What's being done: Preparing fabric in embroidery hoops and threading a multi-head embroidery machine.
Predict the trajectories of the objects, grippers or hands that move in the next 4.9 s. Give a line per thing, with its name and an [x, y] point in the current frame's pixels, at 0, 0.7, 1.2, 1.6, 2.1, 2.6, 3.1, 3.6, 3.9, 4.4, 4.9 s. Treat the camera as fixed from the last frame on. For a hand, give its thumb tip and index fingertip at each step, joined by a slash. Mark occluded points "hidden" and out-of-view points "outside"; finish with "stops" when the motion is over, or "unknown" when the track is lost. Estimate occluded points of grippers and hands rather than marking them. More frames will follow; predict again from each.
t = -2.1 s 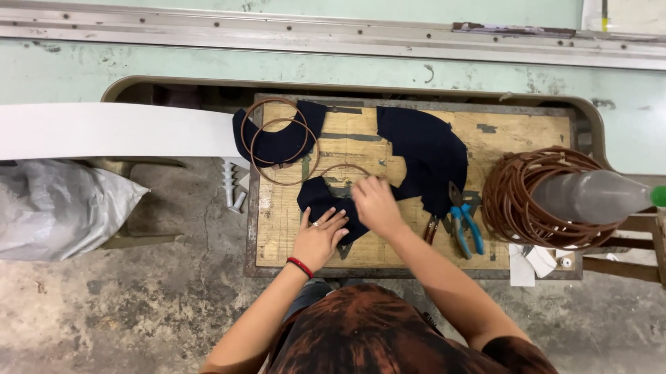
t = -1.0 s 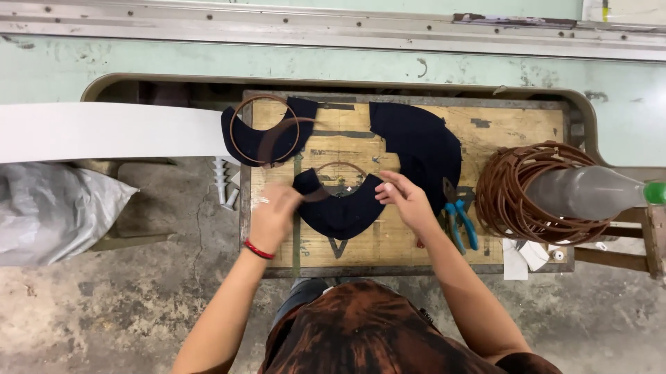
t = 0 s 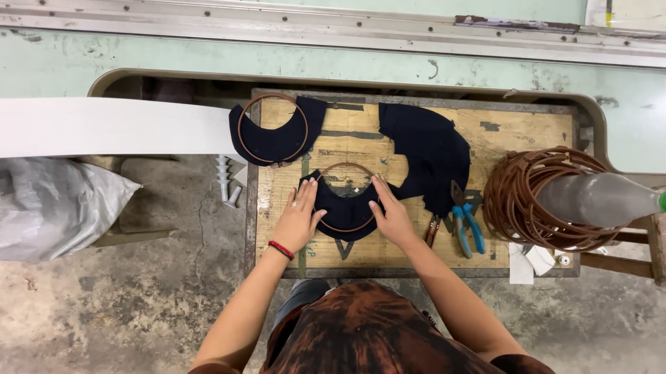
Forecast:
navy curved fabric piece: [347, 214] [347, 214] [347, 214] [347, 214] [347, 214] [347, 210] [349, 210] [342, 202] [276, 124] [276, 138] [276, 138]
brown outer hoop ring: [347, 193] [347, 193] [347, 193] [347, 193] [347, 193] [347, 203] [347, 202] [341, 196] [269, 115] [273, 124] [273, 124]
brown inner hoop ring: [347, 197] [347, 197] [346, 198] [346, 197] [345, 198] [347, 202] [347, 202] [340, 196] [269, 114] [273, 124] [273, 124]
left hand: [326, 211]/[317, 182] [343, 184]/[333, 162] [341, 187]/[328, 163] [336, 183]/[332, 159] [331, 195]/[343, 177] [339, 238]/[342, 235] [334, 246]/[347, 229] [323, 223]/[332, 225] [274, 151]/[278, 147] [310, 176]/[318, 166] [385, 240]/[378, 167]
right hand: [372, 200]/[371, 176] [356, 192]/[370, 167] [351, 194]/[367, 167] [354, 191]/[363, 167] [357, 194]/[354, 173] [349, 238]/[348, 237] [363, 230]/[360, 232] [390, 211]/[386, 202] [470, 200]/[467, 195] [529, 211]/[535, 209] [443, 240]/[440, 234]

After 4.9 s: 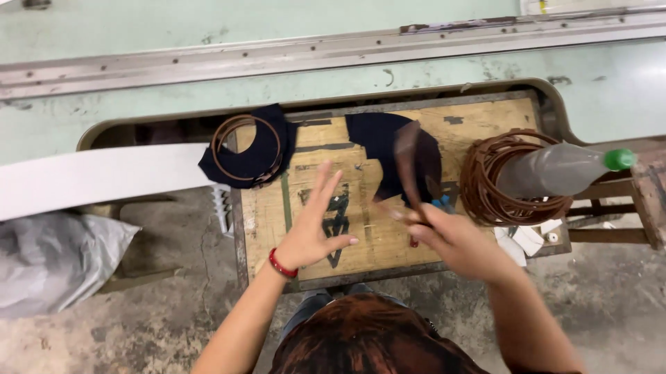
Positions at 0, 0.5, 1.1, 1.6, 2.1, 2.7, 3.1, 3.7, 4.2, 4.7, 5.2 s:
brown outer hoop ring: [412, 171] [365, 256] [335, 220] [325, 209] [328, 209] stops
brown inner hoop ring: [412, 171] [364, 253] [334, 219] [324, 208] [327, 208] [328, 210] [329, 209] [289, 225] [263, 264] stops
navy curved fabric piece: hidden hidden hidden hidden hidden hidden hidden hidden [415, 167] [379, 189] [369, 260]
navy curved fabric piece: hidden hidden hidden hidden hidden hidden hidden hidden [418, 172] [378, 182] [438, 200]
left hand: [360, 238]/[341, 170] [334, 240]/[337, 214] [304, 221]/[303, 209] [297, 213]/[290, 200] [316, 231]/[295, 199] [316, 234]/[309, 214] [318, 242]/[317, 233] [303, 259]/[298, 259] [301, 270]/[296, 258] [387, 239]/[366, 198] [364, 260]/[366, 256]
right hand: [412, 229]/[412, 225] [385, 222]/[385, 233] [355, 218]/[358, 191] [353, 213]/[351, 188] [355, 213]/[356, 186] [357, 214]/[355, 187] [356, 213]/[357, 187] [382, 178]/[389, 166] [409, 155]/[413, 155] [385, 184]/[387, 192] [364, 267]/[353, 232]

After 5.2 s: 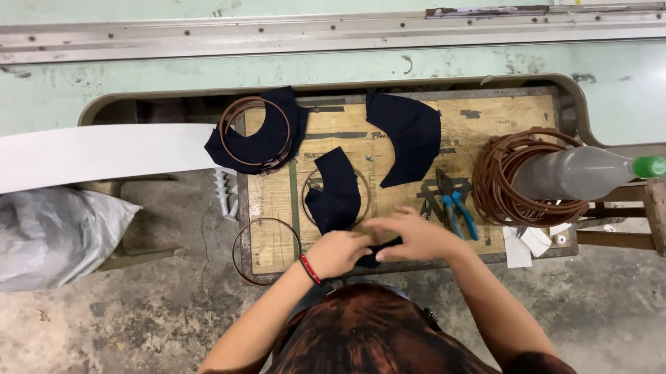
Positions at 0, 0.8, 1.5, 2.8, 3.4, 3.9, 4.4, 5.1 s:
brown inner hoop ring: [266, 251] [266, 251] [266, 251] [260, 235] [337, 201] [337, 200] [337, 201] [339, 206]
navy curved fabric piece: [375, 252] [342, 243] [328, 216] [337, 216] stops
left hand: [369, 251]/[371, 248] [327, 233]/[326, 232] [344, 254]/[341, 219] [228, 236]/[226, 248] [307, 188]/[302, 174] [325, 189]/[316, 171] [329, 192]/[317, 170] [330, 193]/[318, 169]
right hand: [370, 259]/[359, 222] [350, 239]/[349, 231] [345, 206]/[349, 200] [391, 206]/[389, 197] [371, 183]/[371, 172] [344, 188]/[353, 165] [338, 193]/[350, 167] [339, 194]/[346, 168]

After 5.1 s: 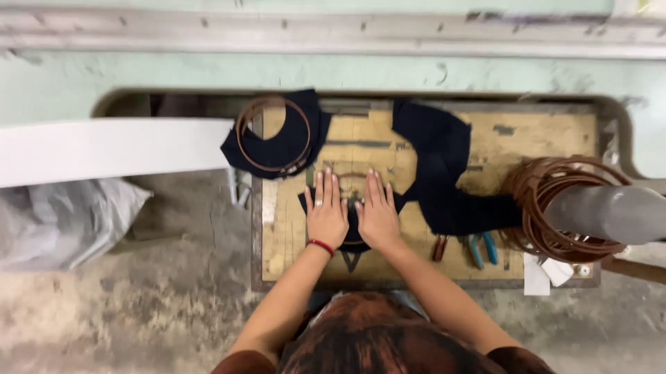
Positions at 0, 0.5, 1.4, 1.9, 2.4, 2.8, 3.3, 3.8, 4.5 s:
navy curved fabric piece: [277, 149] [277, 149] [288, 146] [200, 214] outside outside outside outside outside
brown outer hoop ring: [274, 134] [274, 134] [273, 140] [190, 211] outside outside outside outside outside
brown inner hoop ring: [274, 134] [274, 134] [273, 140] [190, 211] outside outside outside outside outside
brown hoop with navy fabric: [272, 137] [272, 137] [272, 142] [202, 202] outside outside outside outside outside
brown outer hoop ring: [353, 209] [352, 212] [353, 210] [341, 180] [133, 372] outside outside stops
brown inner hoop ring: [353, 209] [352, 207] [354, 206] [343, 175] [135, 358] outside outside stops
navy curved fabric piece: [353, 225] [352, 226] [351, 221] [346, 180] [147, 359] outside outside stops
left hand: [346, 200]/[336, 174] [346, 256]/[350, 240] [279, 151]/[256, 133] [180, 218]/[165, 213] outside outside outside outside outside
right hand: [356, 202]/[365, 175] [364, 238]/[358, 227] [355, 254]/[356, 240] [355, 203]/[346, 172] outside outside outside outside outside

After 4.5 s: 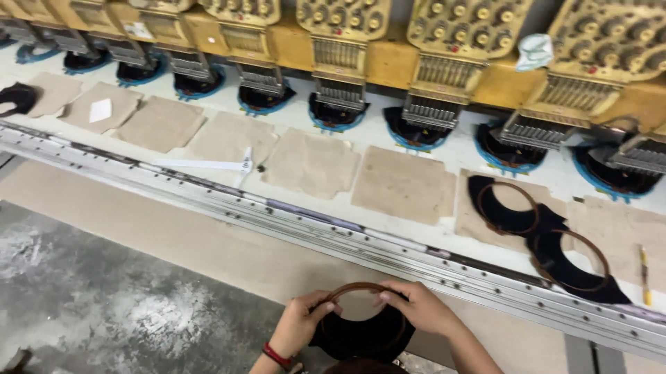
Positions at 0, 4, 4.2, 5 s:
brown hoop with navy fabric: [360, 320] [386, 204] stops
right hand: [378, 290]/[368, 291] [326, 66]/[320, 68] [338, 101]/[334, 99] [309, 109]/[316, 77]

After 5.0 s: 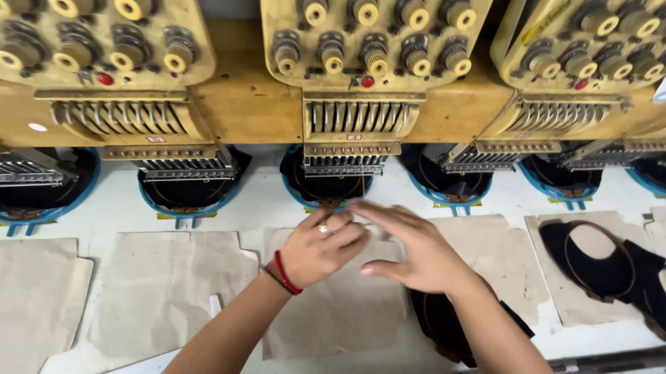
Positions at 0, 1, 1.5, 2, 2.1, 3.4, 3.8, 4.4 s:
left hand: [369, 236]/[364, 238] [346, 163]/[356, 164] [347, 154]/[346, 163] [338, 217]/[339, 214] [333, 200]/[335, 199] [351, 209]/[348, 207] [350, 213]/[359, 205] [343, 194]/[346, 196]
right hand: [360, 266]/[355, 201] [365, 151]/[363, 154] [360, 150]/[359, 146] [351, 219]/[347, 210] [354, 190]/[350, 189] [366, 173]/[365, 166] [361, 226]/[352, 223] [360, 213]/[356, 187]

